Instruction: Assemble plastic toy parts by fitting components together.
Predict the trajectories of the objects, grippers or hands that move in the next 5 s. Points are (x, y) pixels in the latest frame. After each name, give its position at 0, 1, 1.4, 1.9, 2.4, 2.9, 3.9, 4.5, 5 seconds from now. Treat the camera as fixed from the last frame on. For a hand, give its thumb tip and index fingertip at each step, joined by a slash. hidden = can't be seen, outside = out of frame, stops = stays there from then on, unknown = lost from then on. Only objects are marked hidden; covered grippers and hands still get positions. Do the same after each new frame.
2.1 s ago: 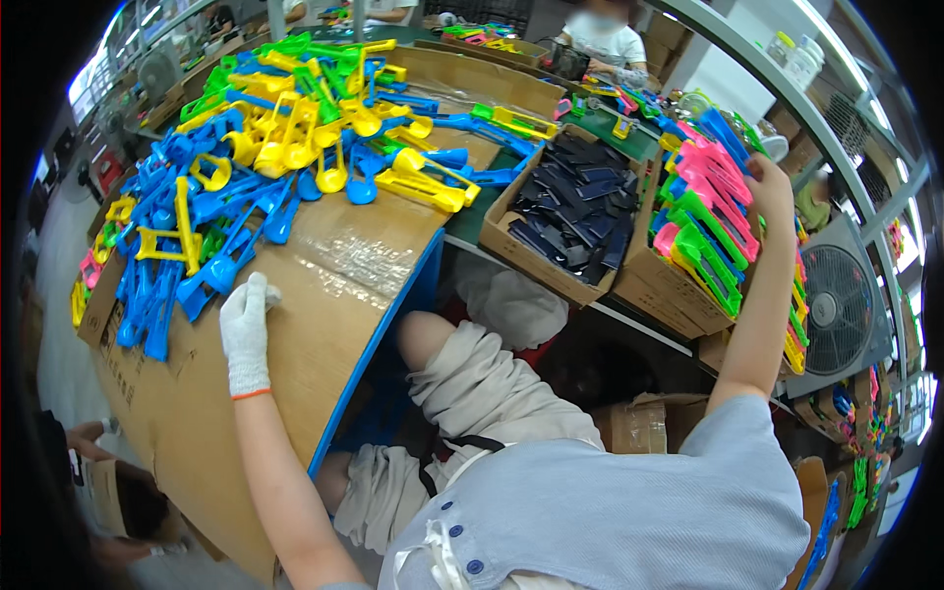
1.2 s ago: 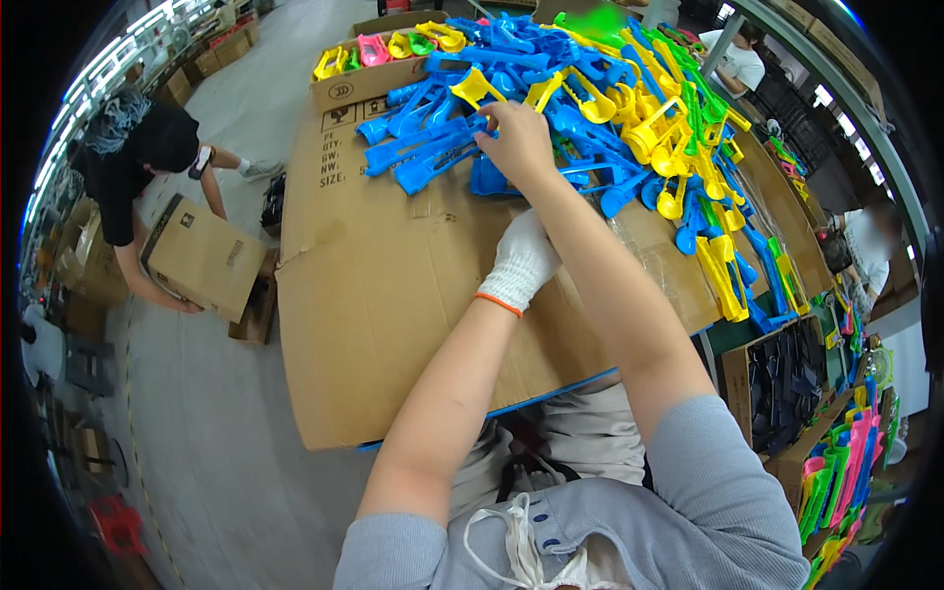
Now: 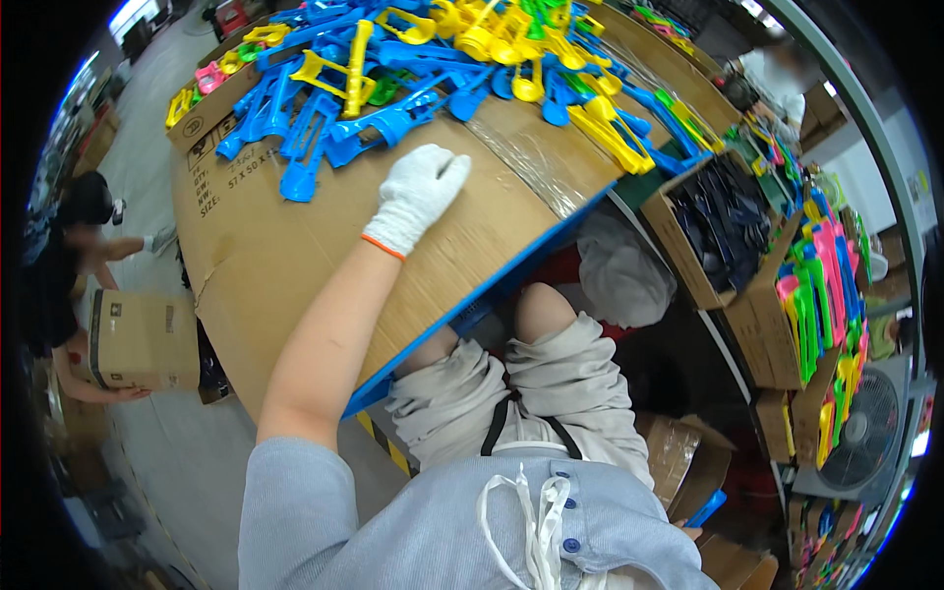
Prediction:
blue plastic toy frame: (383, 130) (411, 130) (400, 199) (402, 210) stops
blue plastic toy frame: hidden (383, 108) (394, 153) (393, 179) stops
blue plastic toy frame: hidden hidden hidden (410, 127) (400, 136) (389, 145) (371, 162) stops
blue plastic toy frame: (307, 145) (307, 145) (307, 145) (307, 145) (307, 145) (294, 166) hidden hidden hidden
blue plastic toy frame: hidden hidden hidden hidden hidden (308, 120) (310, 124) (368, 128) (393, 136)
left hand: (465, 162)/(450, 172) (361, 119)/(346, 107) (351, 191)/(351, 198) (339, 185)/(331, 176) (348, 192)/(347, 188) (263, 185)/(261, 186) (265, 189)/(265, 181) (274, 184)/(275, 178) (286, 184)/(286, 176)
right hand: (680, 511)/(697, 507) (596, 310)/(596, 296) (465, 136)/(457, 114) (453, 114)/(445, 112) (468, 130)/(457, 129) (455, 145)/(442, 140) (317, 134)/(315, 126) (380, 98)/(375, 96) (306, 101)/(271, 101)

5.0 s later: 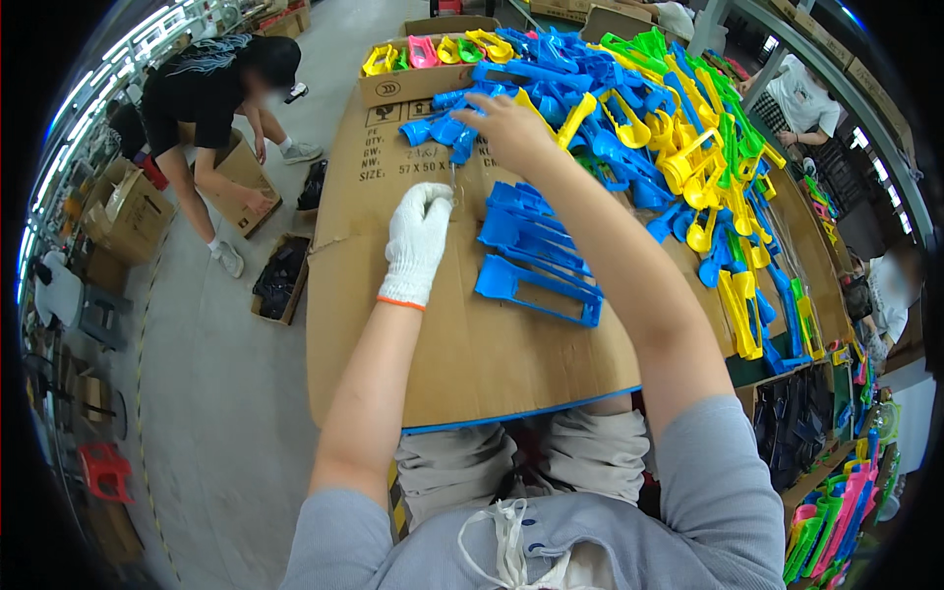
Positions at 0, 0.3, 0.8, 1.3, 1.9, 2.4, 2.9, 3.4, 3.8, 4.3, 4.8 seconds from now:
blue plastic toy frame: (465, 133) (449, 110) (578, 257) (578, 257) (578, 257) (578, 257) (586, 271) (594, 287) (554, 289) (564, 279) (564, 279)
yellow plastic toy frame: (532, 126) (532, 126) (532, 126) (523, 105) (514, 199) (509, 197) (509, 199) (520, 208) (527, 209) (519, 197) (519, 197)
yellow plastic toy frame: (575, 119) (575, 119) (563, 140) (575, 120) (622, 120) (579, 212) (589, 223) stops
blue plastic toy frame: hidden hidden hidden hidden (606, 150) (542, 222) (514, 229) (580, 235) (567, 243) (559, 238) (559, 238)
yellow plastic toy frame: hidden hidden hidden hidden hidden hidden hidden hidden hidden (710, 195) (742, 193)
left hand: (441, 201)/(445, 192) (449, 202)/(453, 197) (445, 200)/(449, 193) (448, 199)/(453, 193) (457, 195)/(456, 189) (467, 205)/(465, 194) (462, 207)/(464, 194) (471, 211)/(475, 203) (475, 205)/(480, 196) (449, 191)/(455, 186) (456, 196)/(461, 191)
right hand: (494, 134)/(462, 115) (453, 136)/(438, 129) (560, 128)/(584, 137) (579, 89)/(593, 97) (630, 93)/(634, 96) (571, 216)/(575, 197) (541, 262)/(548, 252) (600, 286)/(606, 252) (594, 285)/(609, 252) (686, 210)/(693, 201) (753, 207)/(758, 207)

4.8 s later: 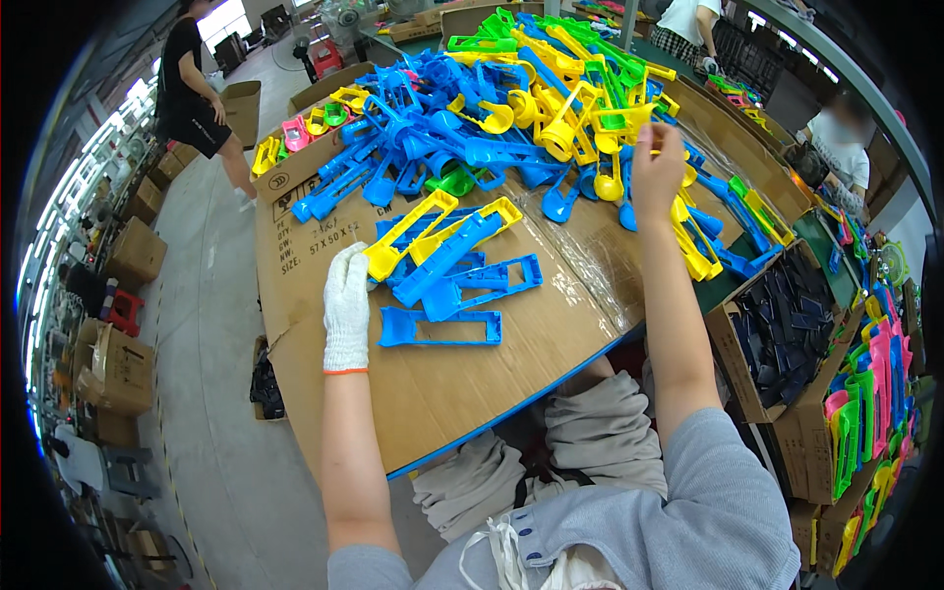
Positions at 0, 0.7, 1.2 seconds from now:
yellow plastic toy frame: (627, 122) (495, 240) (495, 240)
yellow plastic toy frame: (569, 118) (568, 129) (616, 135)
right hand: (640, 130)/(646, 128) (586, 149)/(564, 115) (627, 111)/(594, 111)

